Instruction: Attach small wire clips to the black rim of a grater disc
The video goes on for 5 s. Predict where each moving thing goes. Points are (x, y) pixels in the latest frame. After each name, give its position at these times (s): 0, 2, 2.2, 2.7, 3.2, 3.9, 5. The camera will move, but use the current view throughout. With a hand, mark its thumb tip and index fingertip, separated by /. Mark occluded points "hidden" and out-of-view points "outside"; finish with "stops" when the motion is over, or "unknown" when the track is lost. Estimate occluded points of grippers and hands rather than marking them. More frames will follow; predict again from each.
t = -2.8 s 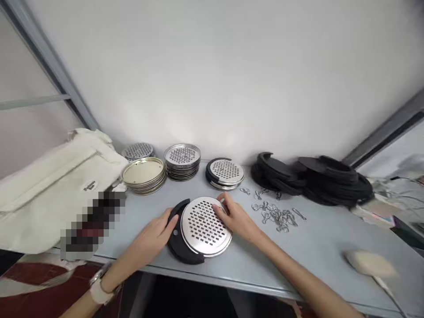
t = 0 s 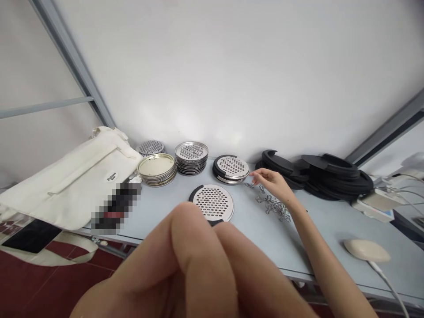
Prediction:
round metal grater disc with black rim and base: (212, 203) (212, 203) (212, 203) (212, 205) (213, 191) (211, 204) (208, 195)
small metal wire clip: hidden (250, 189) (248, 189) (233, 195) (236, 184) (231, 190) (223, 185)
crumpled white tissue: hidden (188, 248) (187, 236) (187, 218) (186, 209) (165, 229) (209, 180)
right hand: (254, 174)/(251, 178) (255, 193)/(256, 193) (252, 194)/(254, 195) (232, 197)/(237, 202) (237, 185)/(240, 192) (232, 192)/(232, 191) (231, 187)/(230, 190)

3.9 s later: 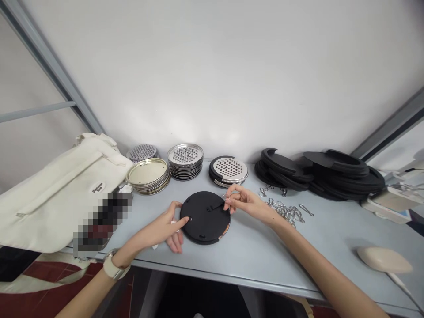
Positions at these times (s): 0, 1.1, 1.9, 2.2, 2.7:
small metal wire clip: (227, 199) (220, 194) (220, 196) (223, 194) (221, 198)
crumpled white tissue: (156, 246) (203, 187) (205, 190) (207, 195) hidden
left hand: (190, 215)/(184, 208) (218, 188)/(217, 192) (220, 192)/(220, 194) (221, 198)/(220, 196) (220, 206)/(215, 200)
right hand: (229, 200)/(229, 198) (228, 194)/(228, 197) (224, 199)/(222, 204) (227, 195)/(229, 202) (225, 200)/(229, 207)

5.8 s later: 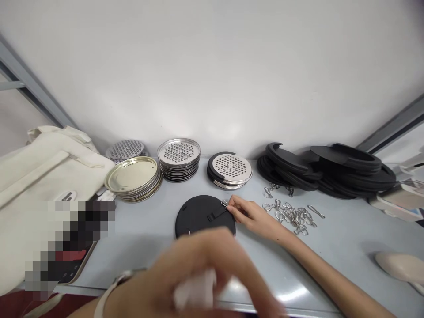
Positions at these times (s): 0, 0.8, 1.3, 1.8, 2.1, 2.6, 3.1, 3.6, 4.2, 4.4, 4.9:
round metal grater disc with black rim and base: (205, 220) (204, 236) stops
right hand: (230, 207)/(233, 215) (231, 213)/(238, 219) (227, 211)/(233, 219) (228, 213)/(236, 221) (229, 213)/(238, 222) (229, 216)/(237, 223) (229, 214)/(237, 224) (229, 216)/(240, 225) stops

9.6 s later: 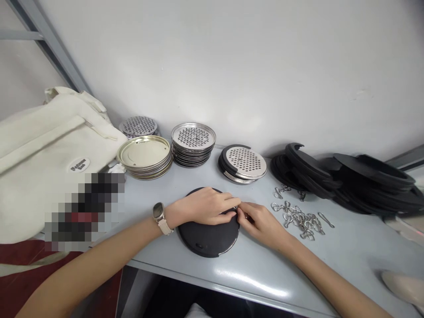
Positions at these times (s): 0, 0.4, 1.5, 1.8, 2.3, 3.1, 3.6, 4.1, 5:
left hand: (234, 214)/(230, 210) (234, 214)/(230, 209) (230, 202)/(228, 204) (232, 200)/(226, 202) (236, 219)/(229, 207) stops
right hand: (238, 211)/(243, 221) (238, 211)/(242, 221) (238, 211)/(240, 214) (238, 211)/(245, 218) (240, 213)/(249, 222) (238, 212)/(251, 223) (238, 213)/(249, 224) (239, 213)/(244, 219) (241, 220)/(245, 223)

